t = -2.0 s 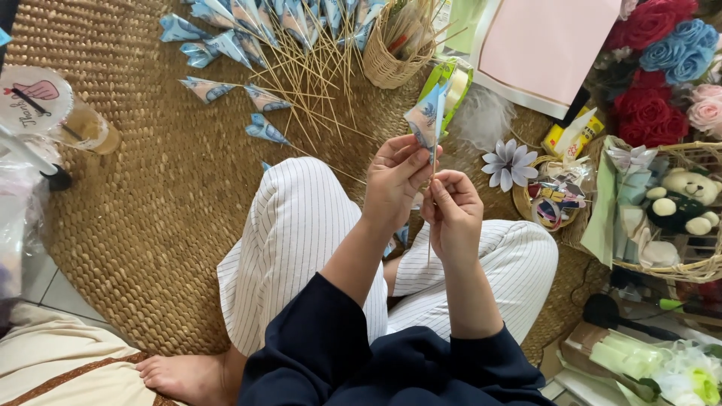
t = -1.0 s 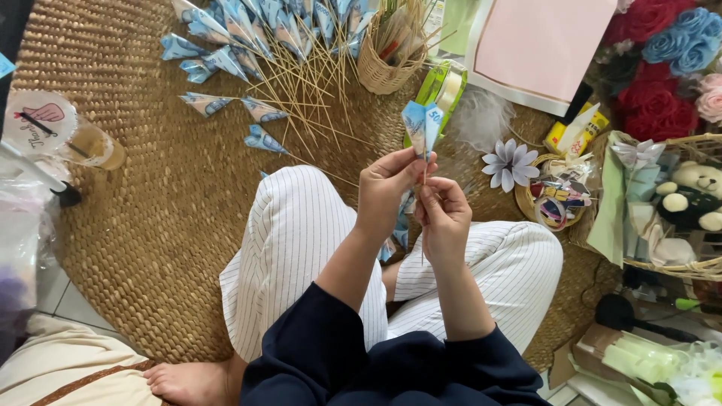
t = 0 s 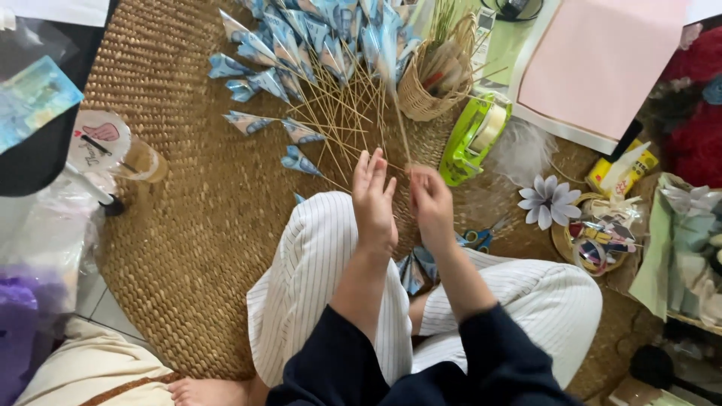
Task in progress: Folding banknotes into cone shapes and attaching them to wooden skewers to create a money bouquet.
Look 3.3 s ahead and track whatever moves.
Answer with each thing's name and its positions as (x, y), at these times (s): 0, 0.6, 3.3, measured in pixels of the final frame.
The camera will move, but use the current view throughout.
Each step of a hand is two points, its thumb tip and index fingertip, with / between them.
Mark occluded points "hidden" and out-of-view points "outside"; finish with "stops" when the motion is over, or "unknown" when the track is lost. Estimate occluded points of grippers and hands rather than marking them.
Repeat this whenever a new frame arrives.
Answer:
blue banknote cone on a skewer: (387, 62) (394, 81) hidden
folded blue banknote cone: (425, 259) (430, 234) (401, 161)
left hand: (380, 163)/(364, 151) (384, 165)/(383, 157) (415, 166)/(399, 161)
right hand: (414, 177)/(407, 171) (432, 229)/(448, 222) outside

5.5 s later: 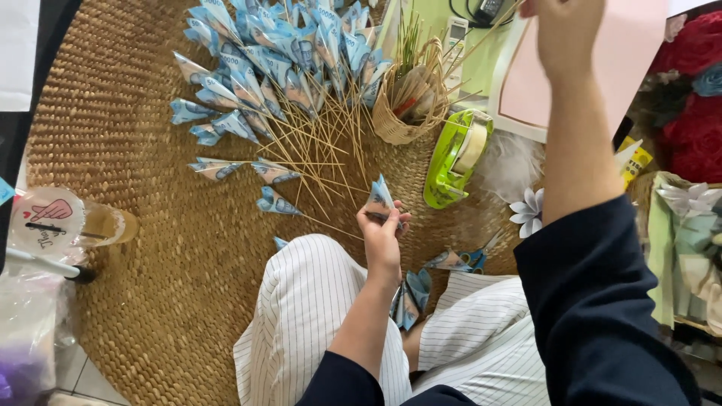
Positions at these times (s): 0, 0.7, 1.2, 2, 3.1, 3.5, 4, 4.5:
folded blue banknote cone: (379, 201) (381, 201) (379, 205) (354, 219) (418, 231) (412, 228) (420, 222) (405, 211)
bare wooden skewers: hidden (440, 67) (414, 36) (494, 132) (483, 261) (484, 251) (466, 224) (454, 214)
left hand: (393, 211)/(383, 204) (395, 212)/(384, 204) (393, 216)/(382, 208) (371, 229)/(354, 221) (433, 244)/(412, 230) (434, 235)/(416, 226) (444, 230)/(426, 221) (423, 221)/(411, 214)

